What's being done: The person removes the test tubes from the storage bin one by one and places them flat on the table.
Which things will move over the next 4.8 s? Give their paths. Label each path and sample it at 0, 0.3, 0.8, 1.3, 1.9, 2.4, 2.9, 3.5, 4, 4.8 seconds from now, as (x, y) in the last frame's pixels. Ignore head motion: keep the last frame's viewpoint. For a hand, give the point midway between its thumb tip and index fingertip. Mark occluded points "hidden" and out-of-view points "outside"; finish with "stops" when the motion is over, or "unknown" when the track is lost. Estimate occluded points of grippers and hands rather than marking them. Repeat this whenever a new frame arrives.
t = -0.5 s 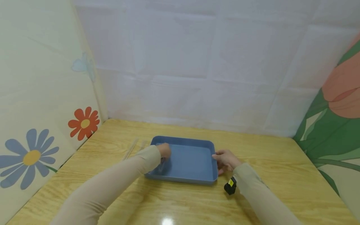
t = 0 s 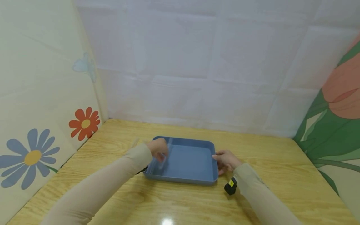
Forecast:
clear test tube: (165, 154) (165, 153) (160, 153) (155, 153) (149, 153) (143, 153) (137, 152) (132, 152) (130, 150) (123, 147)
left hand: (162, 155) (160, 150) (157, 149) (152, 149) (145, 148) (138, 150) (133, 148) (128, 149) (123, 149) (118, 145)

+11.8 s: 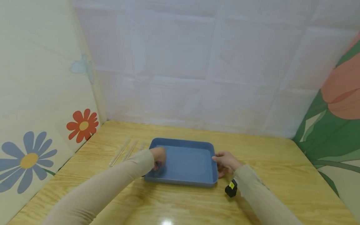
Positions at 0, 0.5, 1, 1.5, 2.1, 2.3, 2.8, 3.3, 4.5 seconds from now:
clear test tube: (160, 164) (162, 159) (161, 157) (160, 156) (158, 156) (154, 156) (146, 156) (139, 156) (125, 154)
left hand: (154, 165) (158, 156) (157, 153) (156, 153) (153, 151) (150, 151) (140, 152) (136, 152) (121, 150)

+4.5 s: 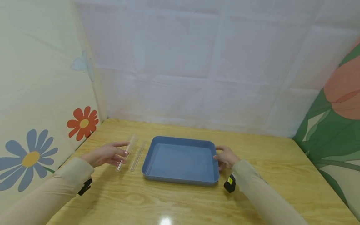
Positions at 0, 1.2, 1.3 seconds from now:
clear test tube: (126, 153) (114, 148) hidden
left hand: (121, 148) (110, 144) unknown

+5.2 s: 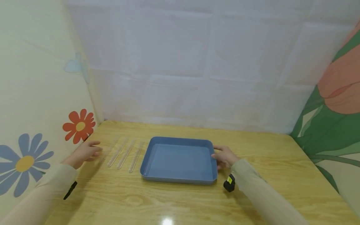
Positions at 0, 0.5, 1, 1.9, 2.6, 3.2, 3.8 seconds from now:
left hand: (94, 145) (98, 146) (107, 148) (126, 153) (137, 151) (142, 152) (146, 151)

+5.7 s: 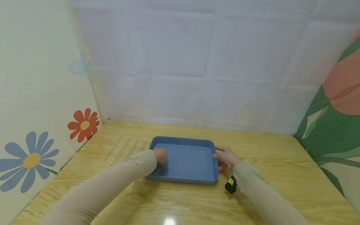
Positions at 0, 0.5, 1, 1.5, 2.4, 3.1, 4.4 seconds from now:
clear test tube: (156, 164) (159, 163) (160, 160) (161, 155) (149, 155) (139, 155) (121, 155)

